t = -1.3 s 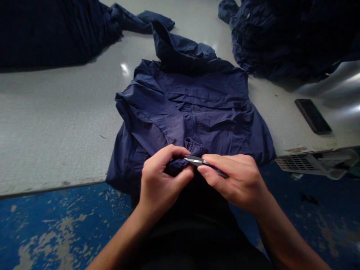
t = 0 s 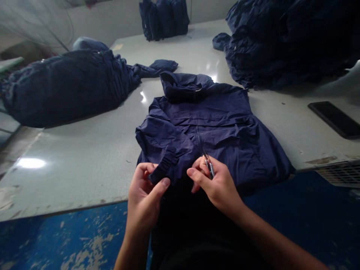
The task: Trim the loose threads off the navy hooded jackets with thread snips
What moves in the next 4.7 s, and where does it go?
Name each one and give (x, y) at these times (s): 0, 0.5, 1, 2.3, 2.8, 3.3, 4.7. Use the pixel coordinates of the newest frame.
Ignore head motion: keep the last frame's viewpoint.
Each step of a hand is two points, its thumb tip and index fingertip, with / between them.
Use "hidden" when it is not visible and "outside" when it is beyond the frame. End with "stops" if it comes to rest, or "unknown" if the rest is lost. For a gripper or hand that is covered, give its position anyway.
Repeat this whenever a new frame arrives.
navy hooded jacket: (202, 143) (193, 139) (195, 145) (182, 131) stops
metal thread snips: (209, 165) (198, 163) (215, 152) (216, 138) (199, 135) (197, 132) (189, 154)
left hand: (168, 177)/(155, 173) (161, 171)/(158, 183) (158, 148)/(158, 144) (170, 144)/(170, 146) (172, 145)/(170, 146) (172, 140)/(175, 143) (174, 148)/(175, 143)
right hand: (189, 169)/(209, 178) (178, 169)/(197, 175) (199, 149)/(205, 164) (195, 140)/(208, 152) (180, 141)/(196, 148) (185, 140)/(197, 146) (182, 153)/(187, 170)

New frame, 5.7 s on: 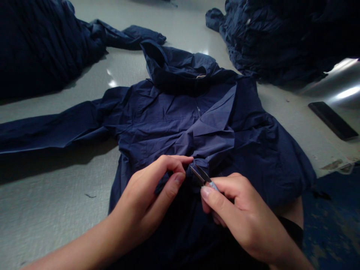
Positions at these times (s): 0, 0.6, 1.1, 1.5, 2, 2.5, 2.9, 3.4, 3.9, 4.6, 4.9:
navy hooded jacket: (196, 141) (195, 141) (197, 140) (198, 143) (200, 145) (202, 146) (203, 142) (202, 143) (205, 141) (203, 138) (204, 144)
metal thread snips: (209, 184) (209, 183) (227, 163) (251, 167) (275, 166) (259, 160) (283, 181) (248, 155) (259, 156) (242, 176) (231, 166)
left hand: (180, 175)/(184, 179) (181, 178)/(186, 183) (183, 185)/(183, 201) (192, 173)/(186, 164) (196, 206)/(210, 200) (199, 198)/(214, 173) (201, 186)/(192, 191) (195, 177)/(200, 166) (192, 172)/(187, 145) (175, 158)/(170, 148) (182, 158)/(178, 162)
right hand: (202, 185)/(212, 221) (201, 183)/(212, 217) (205, 168)/(220, 184) (216, 175)/(241, 190) (242, 166)/(248, 178) (241, 160)/(236, 159) (227, 188)/(262, 196) (215, 168)/(244, 180) (231, 153)/(234, 170) (211, 178)/(235, 198) (200, 171)/(222, 184)

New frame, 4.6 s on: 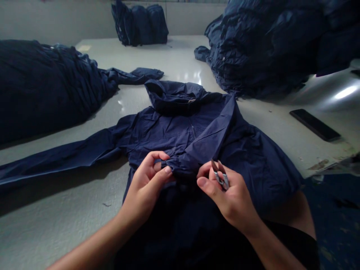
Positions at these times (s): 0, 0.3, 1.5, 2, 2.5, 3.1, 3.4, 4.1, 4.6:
navy hooded jacket: (192, 150) (193, 155) (189, 158) stops
metal thread snips: (221, 176) (212, 169) hidden (197, 185) (198, 187) (201, 187) (201, 188) (201, 187) (197, 188)
left hand: (172, 167)/(168, 159) (178, 166)/(175, 170) (185, 184)/(176, 186) (186, 195)/(182, 197) (186, 199)/(183, 198) (187, 199)/(184, 197) (186, 198)/(184, 197) (186, 196)/(183, 196) (188, 194)/(183, 195)
right hand: (198, 179)/(218, 195) (190, 174)/(207, 184) unknown

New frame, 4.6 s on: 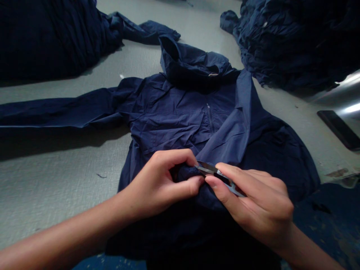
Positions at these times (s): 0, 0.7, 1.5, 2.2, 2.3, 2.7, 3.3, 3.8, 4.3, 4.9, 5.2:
navy hooded jacket: (209, 143) (209, 144) (209, 144) (219, 143) (228, 148) (221, 161) (225, 178) (239, 189) (262, 215) (234, 189) (234, 168)
metal thread snips: (218, 175) (220, 180) (218, 177) (301, 196) outside (287, 146) (227, 101) (275, 129) (286, 169) (244, 97) (238, 117)
left hand: (203, 181)/(195, 180) (198, 182)/(197, 182) (196, 182)/(197, 182) outside unknown
right hand: (215, 179)/(209, 176) (216, 187)/(216, 181) (215, 185)/(222, 193) (306, 206)/(280, 210) outside/(328, 211) unknown

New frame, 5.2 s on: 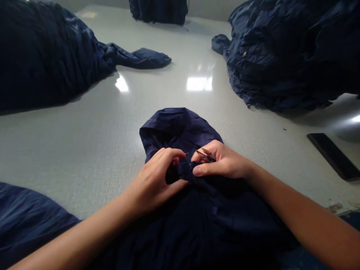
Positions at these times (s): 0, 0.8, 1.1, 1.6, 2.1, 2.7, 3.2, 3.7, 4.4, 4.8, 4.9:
navy hooded jacket: (197, 218) (191, 205) (192, 202) (191, 206) (192, 210) (192, 216) (191, 214) (192, 213) (194, 210) stops
metal thread snips: (207, 156) (208, 173) (206, 176) (200, 177) (201, 178) (202, 180) (201, 180) (207, 171) (221, 172) (212, 181) (211, 181)
left hand: (186, 178)/(186, 162) (193, 182)/(179, 192) (192, 185)/(179, 193) (189, 187)/(178, 192) (188, 192)/(180, 195) (191, 198)/(187, 200) (189, 199)/(187, 199) (188, 199)/(176, 193) (191, 193)/(174, 195) stops
right hand: (195, 179)/(199, 175) (205, 178)/(202, 175) (205, 181)/(199, 176) (198, 183)/(197, 179) (198, 182)/(198, 181) (197, 186)/(200, 184) (197, 185)/(203, 186) (201, 175)/(205, 176) (216, 178)/(217, 175) (211, 181)/(217, 187) (210, 180)/(217, 187)

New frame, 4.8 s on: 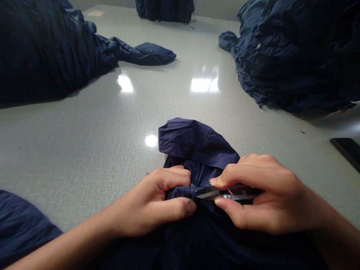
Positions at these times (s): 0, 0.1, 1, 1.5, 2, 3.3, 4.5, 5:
navy hooded jacket: (200, 232) (199, 233) (204, 231) (203, 234) (202, 238) (204, 243) (200, 241) (201, 244)
metal thread snips: (223, 194) (222, 194) (225, 182) (227, 174) (227, 193) (227, 193) (249, 198) (226, 194)
left hand: (196, 204)/(176, 210) (196, 204)/(177, 210) (195, 203)/(195, 175) (198, 199)/(186, 208) (198, 204)/(188, 211) (199, 205)/(190, 209) (198, 213)/(194, 205) (195, 207)/(187, 209)
right hand: (221, 193)/(229, 201) (220, 192)/(229, 201) (207, 206)/(213, 198) (217, 185)/(211, 182) (219, 213)/(203, 194) (219, 203)/(216, 197) (213, 206)/(253, 206) (218, 209)/(217, 203)

